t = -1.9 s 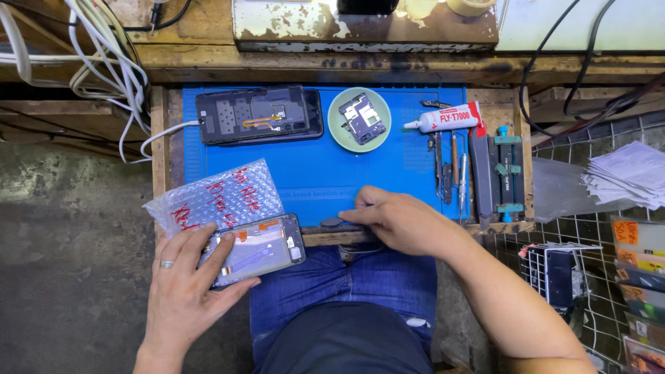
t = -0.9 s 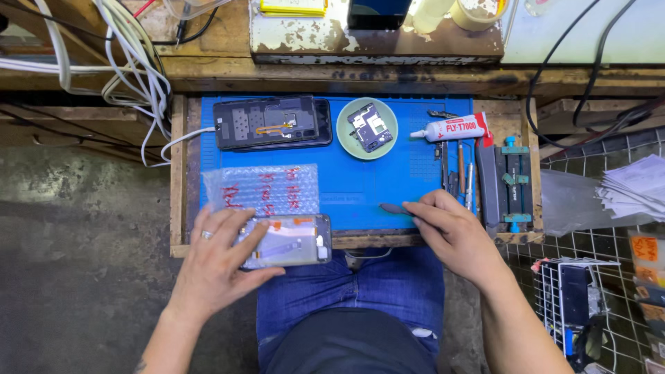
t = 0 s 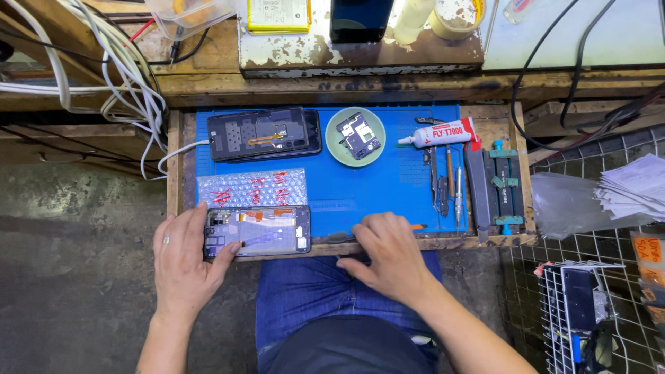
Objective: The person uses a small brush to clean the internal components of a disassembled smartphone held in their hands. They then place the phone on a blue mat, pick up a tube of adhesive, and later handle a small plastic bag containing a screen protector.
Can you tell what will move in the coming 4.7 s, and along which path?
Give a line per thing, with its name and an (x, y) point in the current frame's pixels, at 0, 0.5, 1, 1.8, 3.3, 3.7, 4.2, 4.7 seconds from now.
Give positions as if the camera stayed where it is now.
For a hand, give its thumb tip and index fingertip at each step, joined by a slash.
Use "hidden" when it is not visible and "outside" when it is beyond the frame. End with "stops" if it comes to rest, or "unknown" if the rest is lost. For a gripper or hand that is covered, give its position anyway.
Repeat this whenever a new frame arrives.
small black brush with orange-tipped handle: (351, 237) (346, 242) (368, 220) (393, 195) (393, 183) stops
left hand: (239, 243)/(202, 204) (237, 240)/(198, 207) (237, 242)/(202, 213) (275, 258)/(266, 209) outside outside outside outside
right hand: (342, 266)/(354, 233) (338, 261)/(351, 237) (372, 229)/(373, 211) (399, 207)/(408, 188) (399, 198)/(405, 187) stops

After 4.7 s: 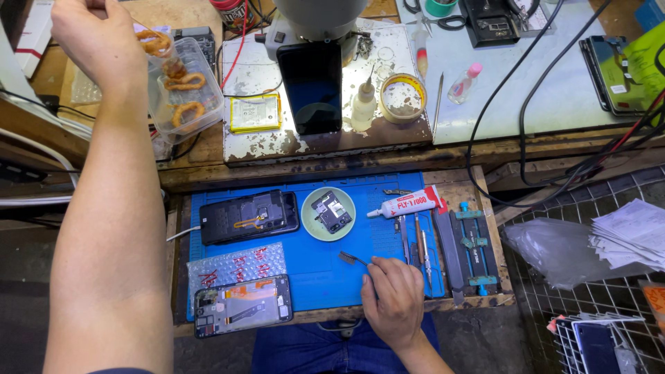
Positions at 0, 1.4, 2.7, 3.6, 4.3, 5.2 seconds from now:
thin wooden skewer: hidden (83, 24) (275, 306) (112, 102) (135, 73) (131, 60)
fried ring snack: (153, 43) (146, 29) hidden hidden hidden hidden
left hand: outside/(107, 1) (72, 14)/(78, 25) (279, 304)/(284, 297) (110, 100)/(108, 102) (137, 74)/(134, 75) (142, 72)/(140, 72)

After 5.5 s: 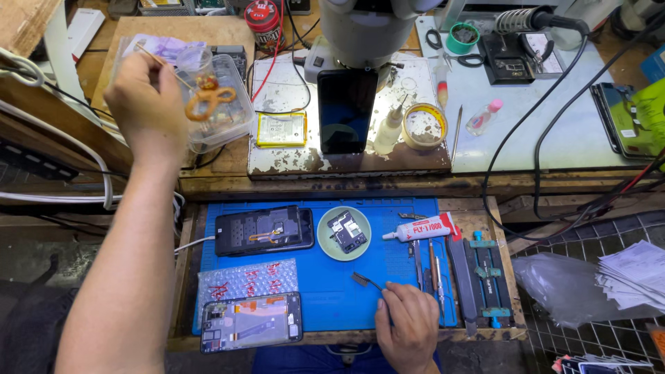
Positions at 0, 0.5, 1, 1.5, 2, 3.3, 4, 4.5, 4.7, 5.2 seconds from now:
disassembled smartphone with orange flex cable: (251, 322) (251, 322) (251, 322) (251, 322) (251, 322) (251, 322) (251, 322) (253, 340) (257, 339) (336, 312)
small black brush with orange-tipped handle: (374, 284) (375, 285) (374, 286) (373, 286) (373, 284) (374, 286) (375, 290) (375, 294) (375, 292) (420, 294)
thin wooden skewer: (171, 71) (163, 26) (171, 37) (175, 33) hidden hidden hidden hidden hidden hidden
fried ring snack: (201, 107) (185, 49) (193, 63) (198, 62) hidden hidden hidden hidden hidden hidden
left hand: (163, 70)/(166, 70) (154, 18)/(154, 19) (160, 35)/(160, 32) (177, 45)/(178, 40) (181, 53)/(174, 43) (193, 317)/(183, 305) (213, 333)/(196, 309) outside/(251, 319) outside/(253, 316) (334, 348)/(343, 291)
right hand: (381, 301)/(386, 290) (382, 299)/(385, 288) (382, 299)/(386, 288) (381, 299)/(384, 288) (382, 298)/(386, 288) (383, 308)/(388, 297) (379, 311)/(382, 299) (378, 311)/(380, 297) (382, 311)/(381, 298) (430, 316)/(431, 300)

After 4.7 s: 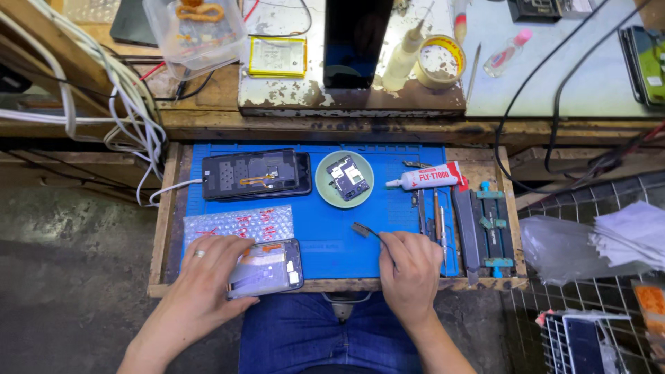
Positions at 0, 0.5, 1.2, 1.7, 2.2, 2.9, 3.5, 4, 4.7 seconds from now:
disassembled smartphone with orange flex cable: (253, 270) (333, 247) (359, 255) (376, 218) (361, 204) (353, 229) (351, 236) (351, 244) (354, 250)
small black brush with orange-tipped handle: (373, 234) (420, 236) (464, 207) (482, 230) stops
left hand: (250, 303)/(249, 243) (333, 278)/(346, 221) (348, 273)/(370, 248) (334, 239)/(320, 197) (382, 245)/(335, 192) (343, 265)/(349, 211) (342, 269)/(345, 207) (340, 265)/(346, 204) (338, 264)/(347, 202)
right hand: (382, 247)/(382, 234) (432, 251)/(435, 235) (447, 250)/(454, 226) (400, 257)/(399, 230) (358, 271)/(367, 246) (411, 246)/(417, 230) (401, 244)/(409, 229) (395, 243)/(403, 227) (398, 243)/(404, 228)

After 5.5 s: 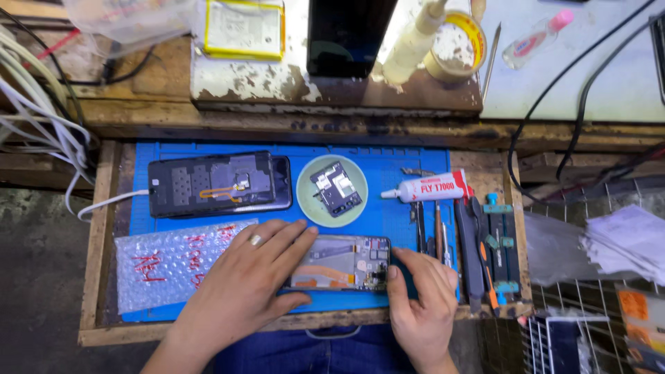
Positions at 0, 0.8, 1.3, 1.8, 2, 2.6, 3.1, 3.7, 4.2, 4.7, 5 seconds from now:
disassembled smartphone with orange flex cable: (335, 263) (332, 265) (329, 259) (335, 273) (337, 274) (342, 270) (351, 283) (354, 273) (366, 287) (339, 285) (326, 270)
left hand: (302, 304)/(310, 233) (298, 302)/(294, 233) (294, 300)/(300, 233) (290, 307)/(304, 257) (288, 310)/(283, 263) (281, 327)/(289, 309) (297, 347)/(303, 327) (328, 366)/(332, 343) outside/(368, 353) (317, 336)/(325, 277) (310, 314)/(310, 258)
right hand: (392, 269)/(399, 254) (391, 272)/(398, 256) (385, 277)/(399, 255) (395, 285)/(400, 260) (401, 288)/(401, 269) (409, 302)/(411, 287) (413, 312)/(431, 278) (355, 330)/(366, 296) (403, 322)/(400, 294) (401, 279)/(400, 249) (409, 291)/(411, 263)

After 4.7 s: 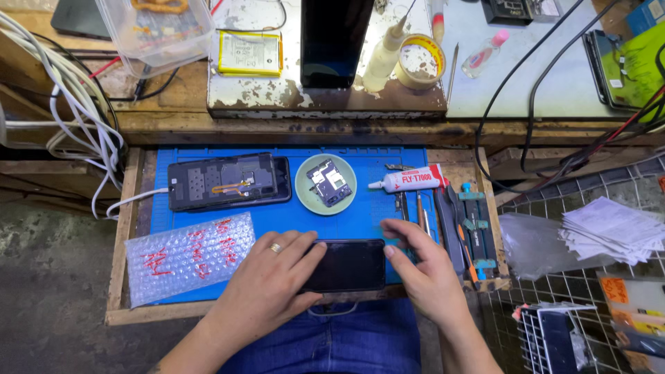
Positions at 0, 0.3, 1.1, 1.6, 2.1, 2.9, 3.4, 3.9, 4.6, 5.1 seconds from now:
disassembled smartphone with orange flex cable: (335, 265) (323, 255) stops
bubble wrap bag with red writing: (191, 259) (191, 259) (191, 259) (191, 259) (180, 259) stops
left hand: (316, 300)/(321, 247) (309, 286)/(307, 235) (289, 279)/(283, 227) (269, 274)/(256, 237) (224, 269)/(209, 248) stops
right hand: (388, 253)/(385, 228) (396, 262)/(396, 238) (420, 259)/(426, 244) (427, 276)/(438, 261) (447, 164)/(456, 164) (440, 159)/(459, 162) (440, 160)/(458, 163) (442, 157)/(463, 163) (441, 161)/(460, 162) (466, 166)/(471, 171)

